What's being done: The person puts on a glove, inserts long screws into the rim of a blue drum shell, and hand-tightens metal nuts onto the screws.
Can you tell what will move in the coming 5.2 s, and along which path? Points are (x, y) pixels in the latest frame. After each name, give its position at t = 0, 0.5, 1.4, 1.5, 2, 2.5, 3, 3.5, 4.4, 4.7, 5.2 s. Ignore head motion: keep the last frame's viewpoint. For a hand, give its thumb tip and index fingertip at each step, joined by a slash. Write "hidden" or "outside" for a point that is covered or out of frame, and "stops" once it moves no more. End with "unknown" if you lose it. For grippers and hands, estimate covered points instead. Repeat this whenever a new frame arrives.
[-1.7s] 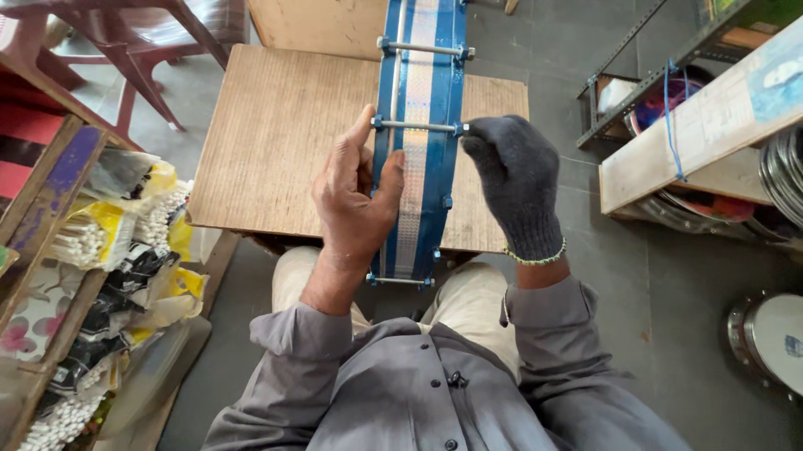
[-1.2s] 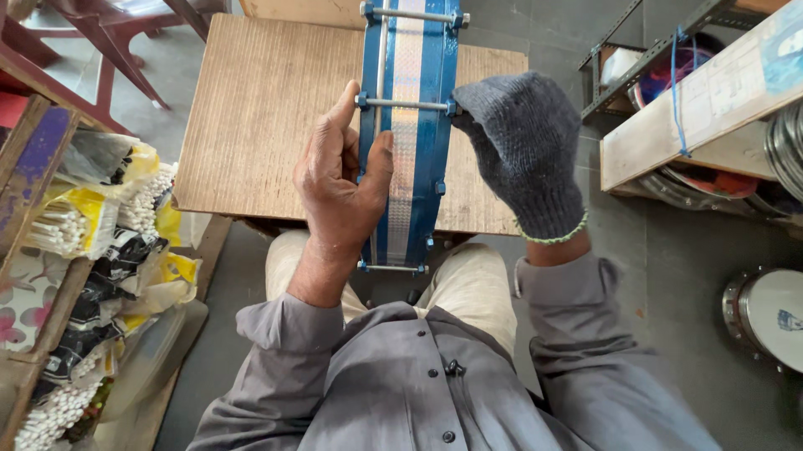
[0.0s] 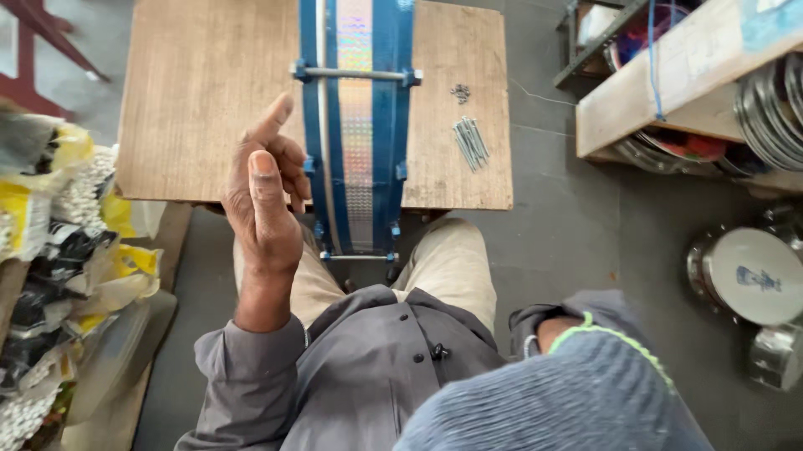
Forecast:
blue drum shell: (358, 119) (358, 119) (358, 119) (358, 119) (358, 119) (358, 119) (393, 135) (396, 131) (391, 133) (394, 133) (384, 128)
long silver screw: hidden hidden hidden hidden (553, 125) (392, 280) (267, 153) (291, 134) (377, 146) (386, 148) (383, 120)
left hand: (258, 159)/(284, 104) (210, 162)/(227, 136) (207, 220)/(207, 201) (204, 224)/(204, 206) (245, 244)/(237, 226) (367, 291)/(350, 268) (204, 157)/(209, 140) (237, 140)/(243, 121) (328, 150)/(320, 148) (332, 154)/(328, 141) (362, 148)/(327, 107)
right hand: (504, 299)/(494, 276) (561, 168)/(571, 136) (485, 133)/(487, 134) (485, 134)/(487, 135) (546, 155)/(547, 149) (403, 289)/(401, 267) (411, 239)/(435, 175) (411, 228)/(423, 203) (409, 228)/(418, 206) (408, 229)/(417, 206) (399, 216)/(408, 190)

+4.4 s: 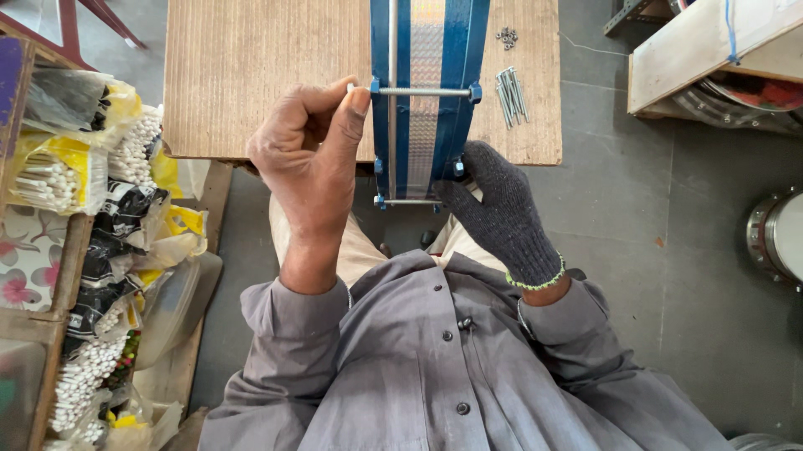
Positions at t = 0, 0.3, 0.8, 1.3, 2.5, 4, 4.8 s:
blue drum shell: (424, 81) (427, 81) (418, 73) (422, 47) (400, 2) (415, 85) (419, 86)
long silver screw: (412, 91) (421, 93) (419, 61) outside (401, 30) (419, 51) (423, 48)
left hand: (360, 95)/(352, 94) (365, 98)/(361, 85) (395, 93)/(360, 46) (399, 29)/outside (395, 59)/(321, 32) (387, 98)/(346, 32) (392, 95)/(354, 24)
right hand: (439, 185)/(450, 162) (439, 186)/(448, 162) (430, 171)/(440, 144) (487, 116)/(493, 84) (527, 68)/(526, 59) (485, 72)/(502, 57) (494, 56)/(499, 48)

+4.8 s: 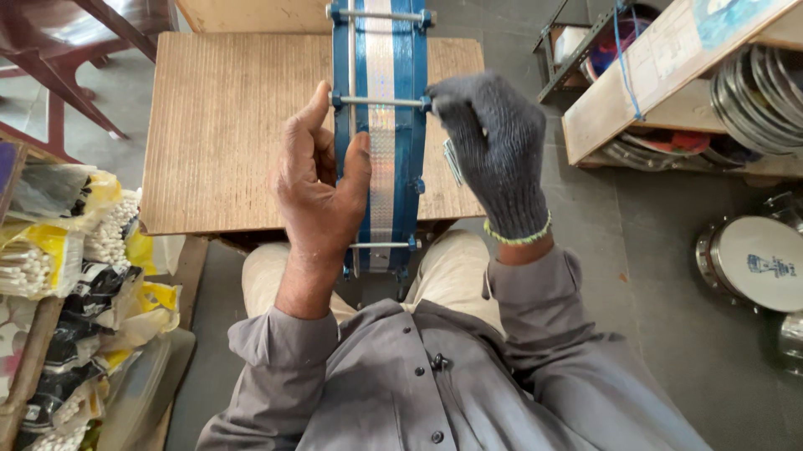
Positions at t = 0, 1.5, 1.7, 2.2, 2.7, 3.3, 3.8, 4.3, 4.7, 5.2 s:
blue drum shell: (380, 132) (373, 109) (365, 102) (373, 103) (378, 105) (376, 109) stops
long silver screw: (380, 101) (370, 95) (363, 88) (374, 87) (381, 88) (373, 87) (376, 79) stops
small metal nut: (433, 104) (418, 96) (414, 89) (420, 89) (425, 94) (425, 91) (426, 83) stops
left hand: (359, 141)/(321, 88) (351, 134)/(315, 86) (353, 128)/(308, 74) (362, 127)/(319, 73) (363, 125)/(323, 69) (359, 127)/(318, 69) (264, 156)/(294, 116) (261, 247)/(267, 235) (252, 253)/(255, 240) (263, 234)/(262, 227)
right hand: (435, 101)/(440, 96) (419, 102)/(433, 91) (416, 91)/(430, 92) (419, 103)/(437, 81) (423, 116)/(442, 80) (429, 93)/(436, 106) (509, 108)/(504, 105) (491, 178)/(495, 178) (477, 158)/(482, 160) (544, 183)/(547, 179)

